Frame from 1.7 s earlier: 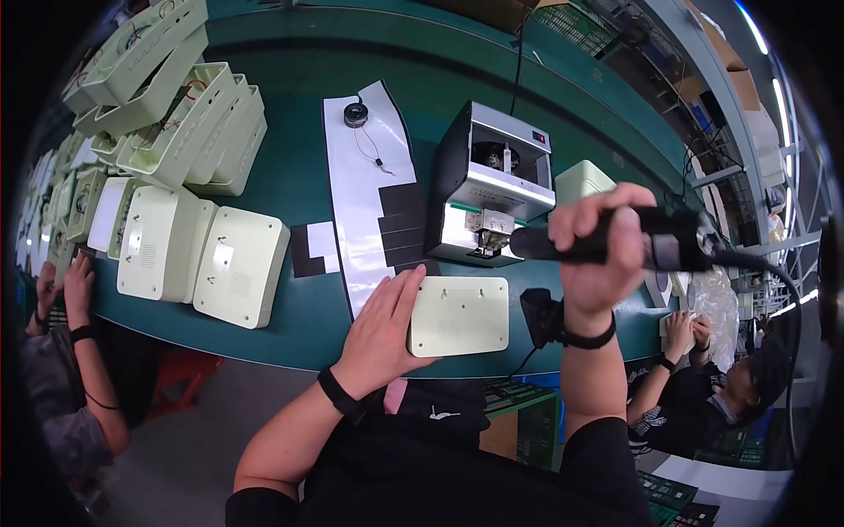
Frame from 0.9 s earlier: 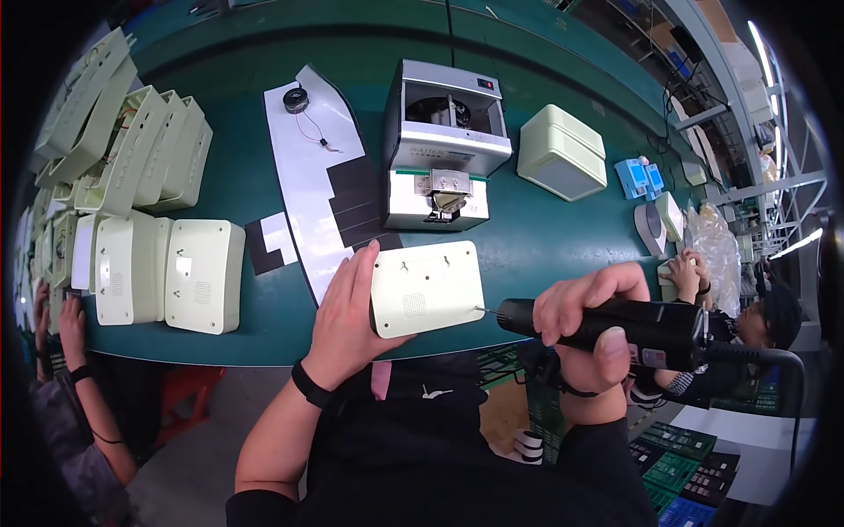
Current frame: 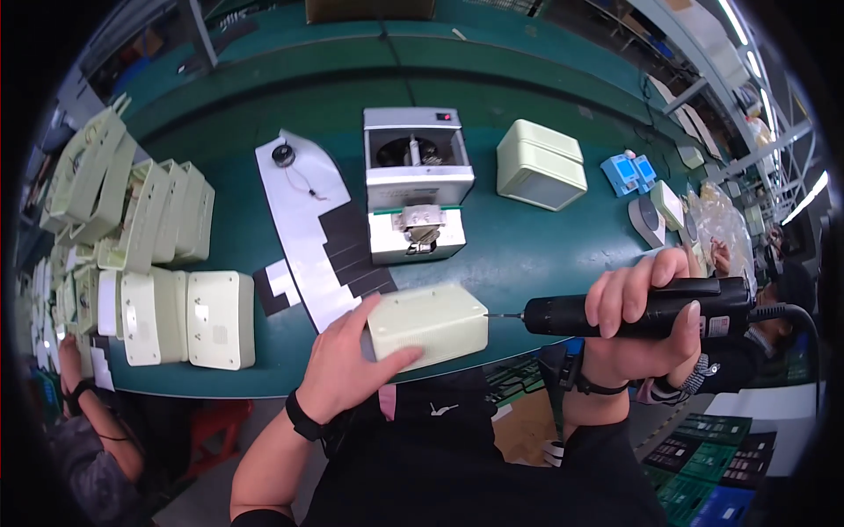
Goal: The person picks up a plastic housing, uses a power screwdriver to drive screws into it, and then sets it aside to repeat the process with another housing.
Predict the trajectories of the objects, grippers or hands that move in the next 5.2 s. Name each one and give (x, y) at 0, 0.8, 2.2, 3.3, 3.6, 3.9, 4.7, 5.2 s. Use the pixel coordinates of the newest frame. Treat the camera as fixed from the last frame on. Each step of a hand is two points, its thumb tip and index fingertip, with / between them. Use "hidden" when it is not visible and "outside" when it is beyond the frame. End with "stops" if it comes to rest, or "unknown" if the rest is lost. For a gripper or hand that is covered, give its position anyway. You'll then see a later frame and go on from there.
black power screwdriver: (636, 311) (663, 388) (507, 175) (521, 249) (500, 253) (495, 257) (486, 260) (485, 261)
pale green plastic housing: (427, 325) (530, 190) stops
pale green plastic housing: (219, 319) (219, 319) (249, 349) (398, 327) stops
left hand: (410, 360)/(375, 289) (526, 263)/(533, 207) (277, 394)/(223, 359) (382, 368)/(346, 292) stops
right hand: (686, 310)/(648, 276) (690, 407)/(680, 363) (477, 139)/(475, 138) (510, 235)/(499, 210) (474, 247)/(477, 225) (468, 255)/(474, 229) (460, 267)/(466, 234) (459, 279)/(462, 240)

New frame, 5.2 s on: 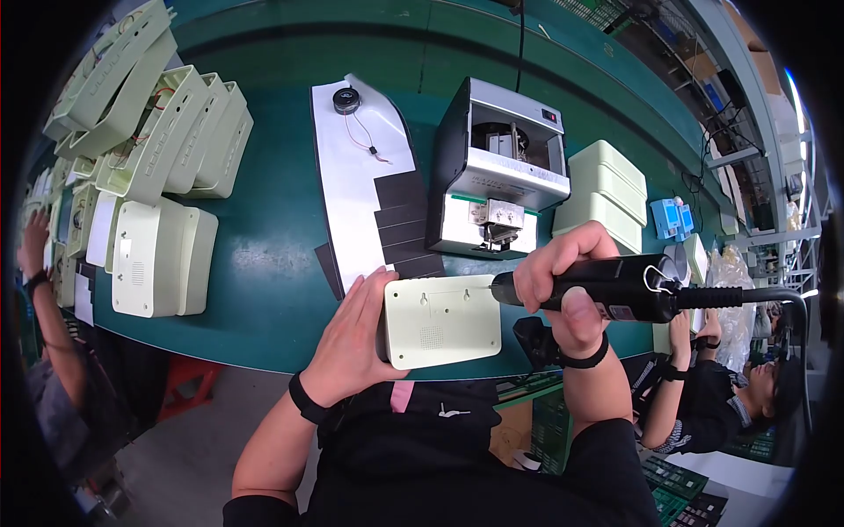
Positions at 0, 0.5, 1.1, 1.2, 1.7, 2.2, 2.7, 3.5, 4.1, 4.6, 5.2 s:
black power screwdriver: (589, 289) (656, 247) (586, 315) (577, 314) (568, 332) (521, 292) (545, 286) (536, 296) (645, 263) (585, 320) (656, 268)
pale green plastic housing: (442, 320) (457, 323) (462, 324) (461, 325) (459, 326) (457, 327) (461, 325) (458, 327) (472, 320) (469, 321) (473, 315)
left hand: (411, 364)/(394, 272) (421, 361)/(412, 276) (434, 357)/(431, 273) (434, 358)/(431, 273) (434, 358)/(431, 273) (436, 359)/(430, 275) (434, 358)/(430, 274) (434, 361)/(432, 277) (435, 357)/(431, 273) stops
right hand: (568, 303)/(561, 256) (661, 222)/(639, 194) (594, 327)/(567, 255) (583, 327)/(559, 257) (567, 354)/(552, 273) (463, 301)/(479, 258) (478, 293)/(497, 242) (493, 313)/(506, 264) (647, 239)/(623, 213) (559, 324)/(560, 285) (672, 252)/(644, 217)

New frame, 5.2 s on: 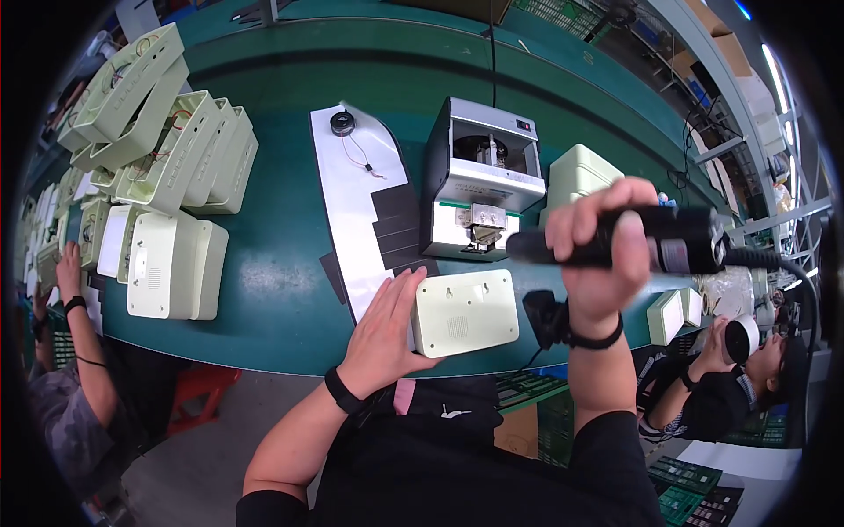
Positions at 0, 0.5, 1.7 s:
black power screwdriver: (617, 241) (566, 375) (601, 212)
right hand: (627, 223)/(603, 199) (568, 407)/(558, 332) (606, 184)/(589, 171)

